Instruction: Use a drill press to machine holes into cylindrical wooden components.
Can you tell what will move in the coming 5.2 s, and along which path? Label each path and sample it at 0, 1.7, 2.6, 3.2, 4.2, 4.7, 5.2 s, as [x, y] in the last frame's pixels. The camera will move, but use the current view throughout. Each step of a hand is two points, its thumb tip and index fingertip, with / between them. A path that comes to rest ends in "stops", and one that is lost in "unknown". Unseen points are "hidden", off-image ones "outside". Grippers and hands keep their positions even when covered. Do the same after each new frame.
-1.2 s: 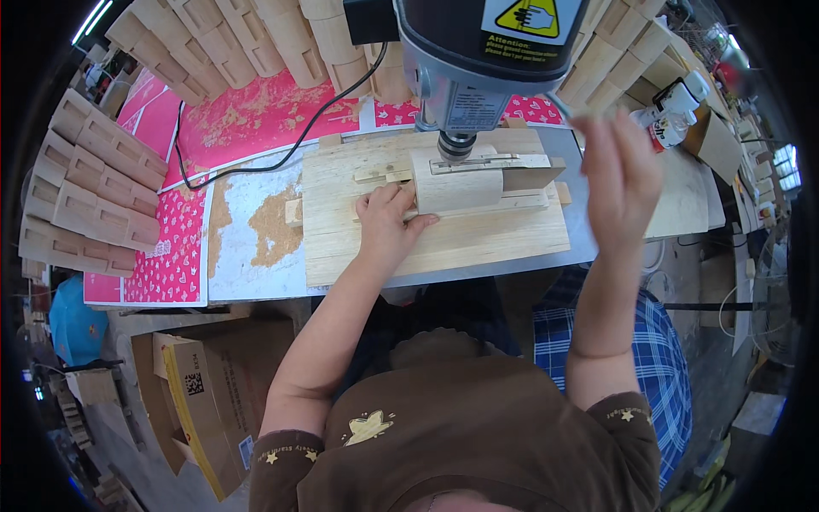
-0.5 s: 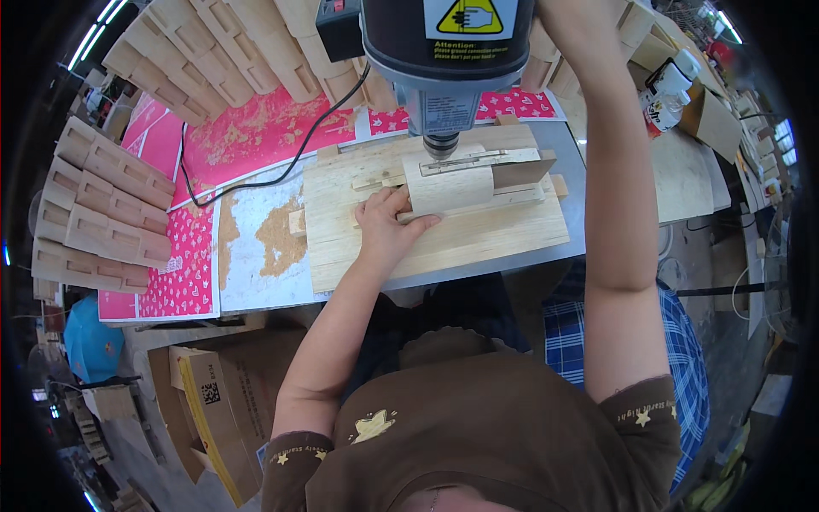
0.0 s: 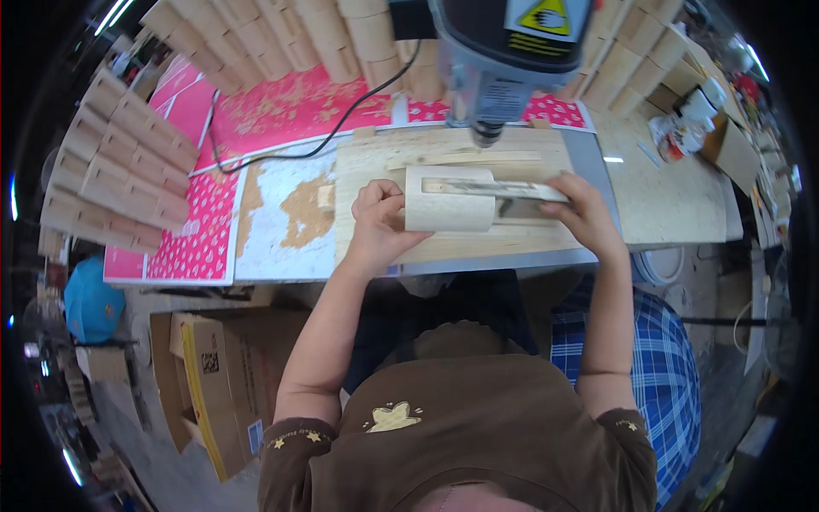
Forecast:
slotted wooden cylinder: [449, 198] [55, 181] [67, 173] [69, 177] [70, 168] stops
wooden drilling jig with metal bracket: [518, 205] [517, 221] [533, 219] [532, 214] [544, 218] [540, 219] [536, 220]
stack of slotted wooden cylinders: [100, 223] [100, 223] [100, 223] [100, 223] [71, 230] [78, 233] [82, 229]
left hand: [419, 229]/[414, 201] [71, 167]/[60, 189] [202, 184]/[165, 228] [189, 195]/[160, 236] [143, 221]/[122, 238] [139, 230]/[122, 247] [137, 226]/[120, 244]
right hand: [546, 206]/[548, 188] [567, 233]/[575, 222] [583, 242]/[589, 221] [582, 233]/[589, 210] [586, 237]/[591, 219] stops

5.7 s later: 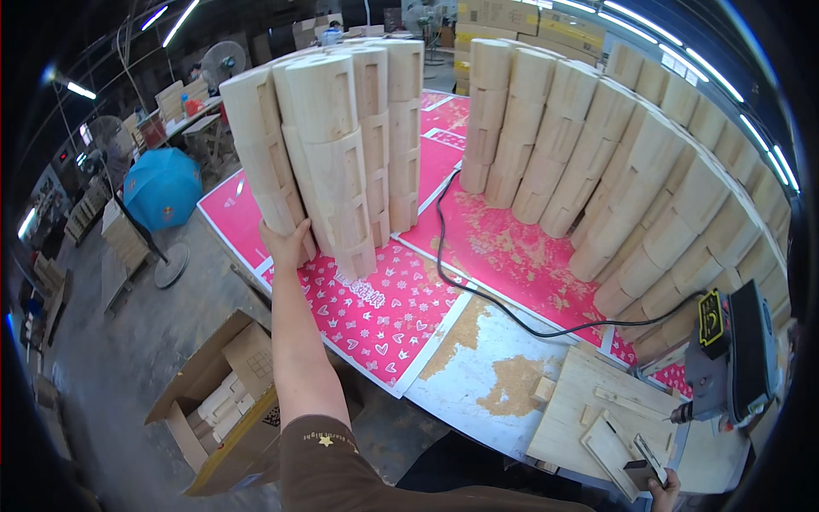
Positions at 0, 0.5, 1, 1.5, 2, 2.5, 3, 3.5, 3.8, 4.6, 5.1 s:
stack of slotted wooden cylinders: [267, 164] [265, 168] [261, 169] [265, 173] [265, 173] [265, 173] [265, 173] [264, 168] [256, 178] [275, 172] [275, 172]
left hand: [307, 222]/[264, 214] [299, 221]/[258, 208] [271, 198]/[236, 198] [350, 254]/[307, 245] [375, 318]/[351, 294] [399, 340]/[372, 317] [367, 288]/[303, 276] [334, 265]/[274, 242] [337, 275]/[279, 258] [467, 225]/[446, 187] [479, 182]/[462, 154]
right hand: [651, 480]/[661, 468] [643, 496]/[651, 488] [641, 499]/[650, 491] [648, 497]/[659, 484] [656, 481]/[667, 468] [660, 474]/[674, 454] [436, 288]/[456, 251] [395, 239]/[439, 197] [387, 249]/[425, 209] [507, 403]/[504, 386] [547, 423]/[546, 416]

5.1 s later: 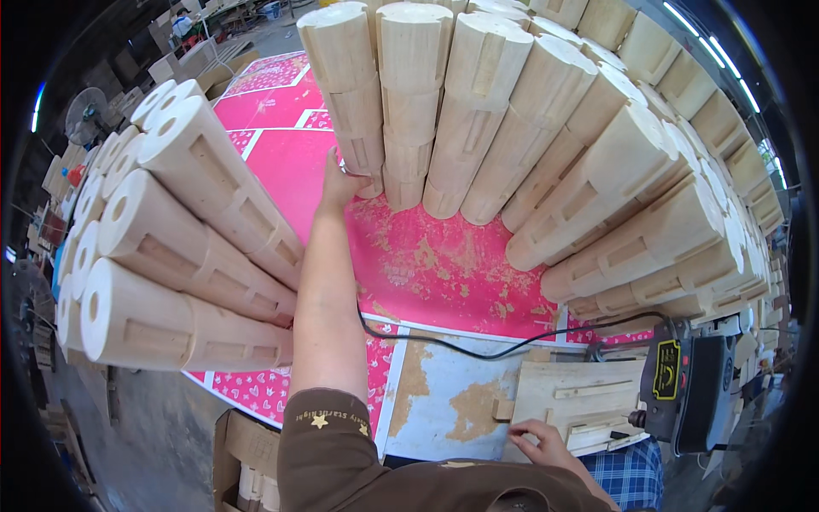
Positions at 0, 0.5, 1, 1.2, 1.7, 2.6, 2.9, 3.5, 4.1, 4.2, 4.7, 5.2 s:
slotted wooden cylinder: [338, 46] [332, 52] [315, 87] [341, 110] [509, 195] [527, 180] [537, 168] [554, 188] [553, 434] [558, 434] [573, 433] [578, 438]
wooden drilling jig with metal bracket: [604, 435] [604, 435] [604, 435] [604, 435] [604, 435] [604, 435] [604, 435] [590, 409] [599, 409] [601, 412] [605, 417] [607, 422]
stack of slotted wooden cylinders: [360, 143] [359, 142] [356, 184] [381, 216] [478, 279] [517, 295] [562, 356] stops
left hand: [372, 178]/[342, 147] [377, 177]/[353, 147] [378, 221]/[352, 192] [406, 255]/[385, 228] [487, 317]/[464, 280] [512, 332]/[492, 293] [525, 294]/[449, 242] [588, 244]/[512, 198] [535, 454]/[568, 423] [538, 455]/[570, 422] [557, 456]/[581, 419] [559, 459]/[591, 426]
right hand: [514, 439]/[512, 430] [519, 432]/[518, 424] [515, 436]/[513, 427] [512, 440]/[510, 429] [529, 452]/[526, 441] [584, 471]/[583, 463] [645, 443]/[657, 432] [621, 418]/[629, 405] [627, 415]/[632, 403] [629, 417]/[633, 405] [631, 421]/[635, 409] [632, 424]/[636, 415]

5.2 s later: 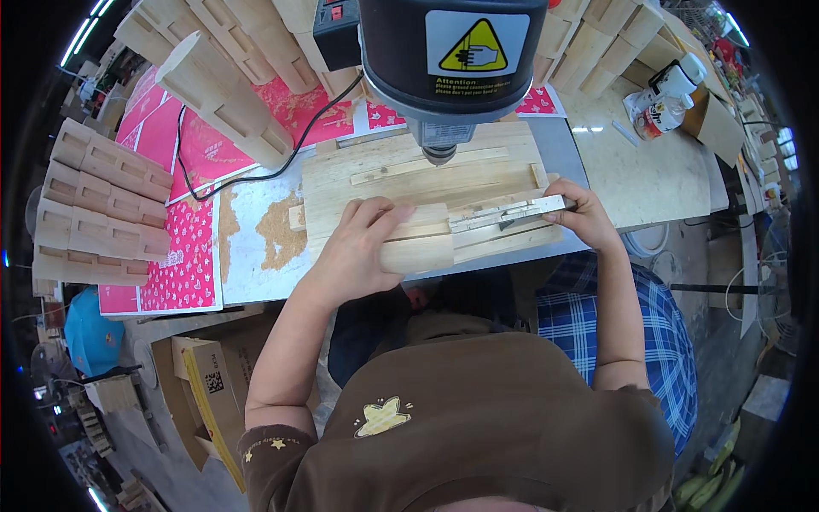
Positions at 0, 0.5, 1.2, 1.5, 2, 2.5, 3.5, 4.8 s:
slotted wooden cylinder: [412, 238] [443, 222] [427, 183] [414, 185] [433, 171] [436, 168] [452, 184] [366, 256]
wooden drilling jig with metal bracket: [504, 227] [497, 221] [488, 179] [473, 176] [488, 175] [490, 174] [504, 177] [463, 236]
drill press feed lever with red knob: [553, 4] hidden hidden hidden [585, 161] [582, 163] [530, 148] hidden
left hand: [394, 275]/[411, 208] [426, 256]/[399, 229] [402, 226]/[391, 198] [399, 229]/[382, 212] [417, 215]/[399, 186] [426, 214]/[408, 182] [425, 224]/[416, 190] [334, 248]/[335, 267]
right hand: [543, 219]/[543, 202] [524, 222]/[526, 202] [542, 110]/[540, 76] outside [557, 143]/[552, 128] [577, 96]/[572, 82] [518, 173]/[509, 167] [510, 223]/[513, 204]

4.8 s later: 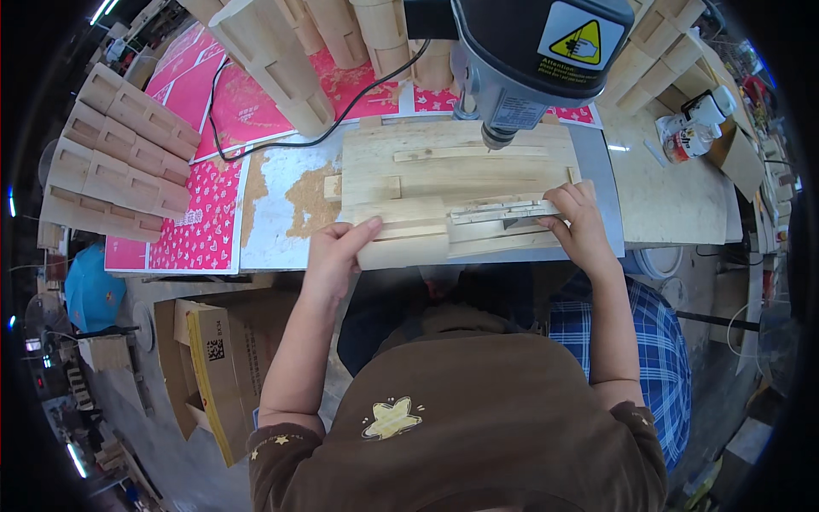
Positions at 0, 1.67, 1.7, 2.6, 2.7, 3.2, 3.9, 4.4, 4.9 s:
slotted wooden cylinder: [402, 233] [455, 178] [457, 177] [490, 174] [490, 174] [490, 175] [471, 181] [410, 236] [483, 194]
wooden drilling jig with metal bracket: [502, 224] [516, 179] [517, 180] [548, 178] [548, 178] [546, 177] [532, 187] [505, 234] [536, 199]
drill press feed lever with red knob: hidden [600, 146] [598, 154] [619, 86] [602, 128] [579, 156] [613, 8] hidden hidden
left hand: [371, 219]/[369, 240] [434, 218]/[424, 180] [435, 218]/[424, 180] [465, 211]/[455, 175] unknown
right hand: [545, 219]/[550, 201] [609, 155]/[599, 148] [599, 165]/[591, 155] [627, 43]/[621, 58] [620, 119]/[614, 132] [574, 161]/[569, 160] [543, 189]/[547, 162] [548, 226]/[551, 203] [543, 204]/[548, 177]

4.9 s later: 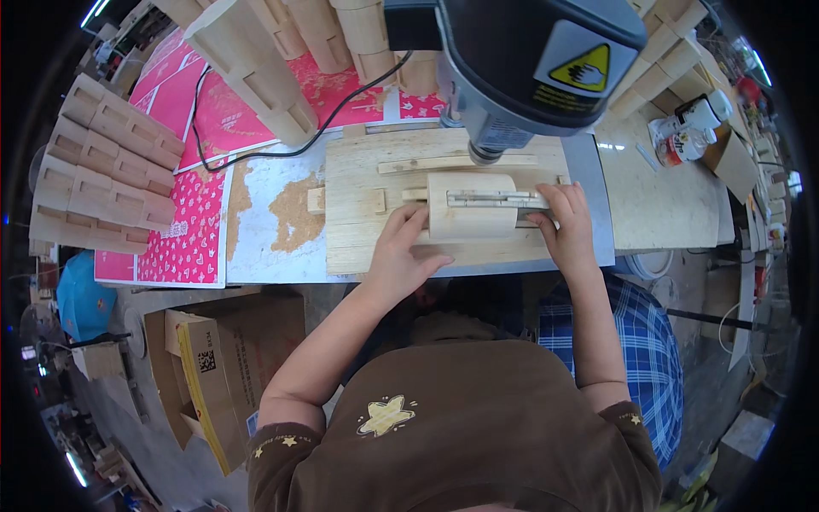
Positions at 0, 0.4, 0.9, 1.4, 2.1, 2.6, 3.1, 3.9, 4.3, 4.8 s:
slotted wooden cylinder: [472, 206] [450, 182] [448, 183] [450, 185] [478, 186] [479, 184] [478, 181] [300, 268] [322, 264] [327, 301]
wooden drilling jig with metal bracket: [526, 210] [508, 185] [513, 188] [514, 189] [537, 186] [540, 186] [541, 185] [486, 241] [451, 263] [451, 263]
drill press feed lever with red knob: hidden hidden hidden [567, 174] [608, 137] [584, 161] [610, 70] hidden hidden hidden
left hand: [446, 257]/[433, 208] [425, 226]/[412, 185] [426, 226]/[416, 187] [423, 225]/[416, 194] [449, 223]/[441, 188] [450, 223]/[440, 186] [461, 217]/[447, 189] [289, 296]/[277, 283] [316, 296]/[294, 287] [340, 330]/[307, 314]
right hand: [533, 214]/[539, 188] [525, 182]/[534, 139] [639, 41]/[628, 38] [553, 188]/[548, 173] [628, 121]/[617, 129] [584, 172]/[577, 169] [603, 54]/[595, 52] [546, 239]/[544, 216] [403, 258]/[391, 219] [332, 262]/[328, 258]

